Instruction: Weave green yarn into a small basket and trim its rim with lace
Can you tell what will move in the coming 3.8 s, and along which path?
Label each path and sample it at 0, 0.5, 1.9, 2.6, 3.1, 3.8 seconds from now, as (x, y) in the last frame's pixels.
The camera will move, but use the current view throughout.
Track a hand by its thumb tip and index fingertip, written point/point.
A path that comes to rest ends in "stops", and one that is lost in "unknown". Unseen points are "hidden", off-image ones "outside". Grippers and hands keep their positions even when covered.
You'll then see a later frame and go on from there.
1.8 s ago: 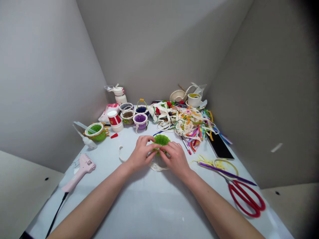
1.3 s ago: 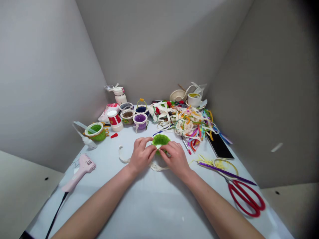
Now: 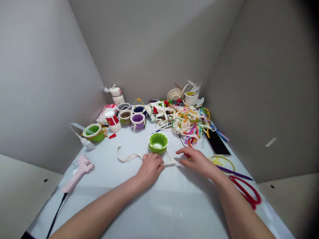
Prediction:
white lace strip: (140, 157) (157, 158) (160, 148) (159, 149) (160, 145) (157, 141)
left hand: (163, 165)/(163, 167) (161, 158)/(161, 154) (158, 149)/(158, 149) (162, 152)/(161, 146) (161, 144)/(160, 146) (158, 141)/(158, 142)
right hand: (180, 160)/(176, 154) (173, 153)/(176, 159) (166, 147)/(169, 152) (165, 148)/(165, 148) (166, 145)/(164, 145) (163, 141)/(161, 142)

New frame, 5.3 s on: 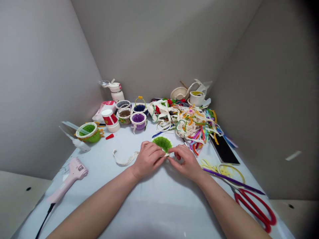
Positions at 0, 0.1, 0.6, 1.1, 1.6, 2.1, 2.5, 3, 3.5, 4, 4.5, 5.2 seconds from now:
sewing needle with white thread: hidden hidden hidden (173, 144) (171, 149) (169, 150) (169, 150) (170, 151) hidden hidden hidden hidden
right hand: (169, 157)/(169, 154) (169, 157)/(168, 155) (177, 154)/(172, 146) (178, 145)/(175, 147) (175, 146)/(172, 150) (174, 147)/(170, 153) (174, 148)/(170, 153) (174, 147)/(170, 154) (171, 146)/(169, 153) (167, 146)/(167, 152) (165, 149)/(165, 154) (168, 148)/(164, 149)

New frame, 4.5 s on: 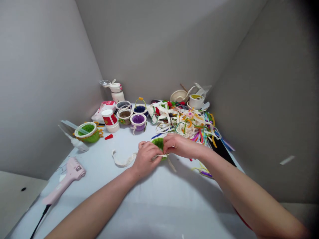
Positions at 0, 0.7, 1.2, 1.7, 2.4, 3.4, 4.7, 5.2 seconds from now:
sewing needle with white thread: hidden hidden hidden hidden (169, 166) (176, 215) hidden hidden
right hand: (165, 150)/(165, 156) (168, 150)/(164, 151) (165, 159)/(162, 159) (166, 168)/(161, 168) (169, 179)/(170, 181) outside (167, 156)/(165, 154) (168, 157)/(166, 153)

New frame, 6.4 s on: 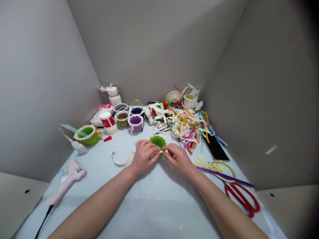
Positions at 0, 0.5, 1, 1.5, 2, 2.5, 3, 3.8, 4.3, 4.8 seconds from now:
right hand: (164, 152)/(162, 152) (172, 152)/(168, 150) (169, 155)/(167, 157) (167, 155)/(165, 156) (166, 154)/(164, 155) (165, 155)/(164, 157) (163, 154)/(164, 154) (161, 146)/(161, 147) (160, 140)/(159, 143) (159, 145)/(158, 147)

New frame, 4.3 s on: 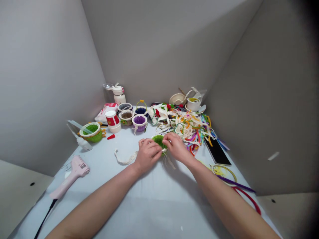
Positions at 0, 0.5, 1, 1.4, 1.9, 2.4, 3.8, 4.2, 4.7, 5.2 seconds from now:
sewing needle with white thread: hidden hidden (163, 138) (170, 126) (199, 110) (224, 107) hidden (164, 141) (165, 145) (165, 146)
right hand: (164, 141)/(163, 144) (163, 145)/(162, 148) (164, 137)/(164, 140) (173, 120)/(175, 124) (201, 105)/(205, 108) (219, 107)/(223, 108) (164, 152)/(163, 150) (171, 142)/(165, 143) (168, 145)/(166, 150) (169, 145)/(166, 150)

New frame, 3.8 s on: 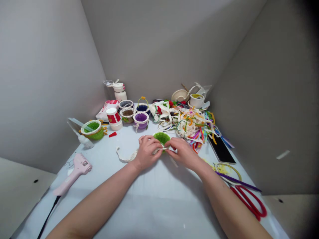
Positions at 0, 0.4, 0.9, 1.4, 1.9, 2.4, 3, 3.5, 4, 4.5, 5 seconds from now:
sewing needle with white thread: hidden (167, 139) (167, 143) (167, 144) hidden hidden hidden hidden (151, 162) (160, 181) (163, 187)
right hand: (167, 150)/(166, 149) (173, 140)/(167, 141) (171, 143)/(168, 148) (171, 143)/(168, 148) (169, 142)/(168, 147) (166, 140)/(166, 147) (167, 141)/(161, 142) (166, 149)/(164, 149) (153, 173)/(152, 175) (154, 202)/(157, 202) (159, 213)/(163, 209)

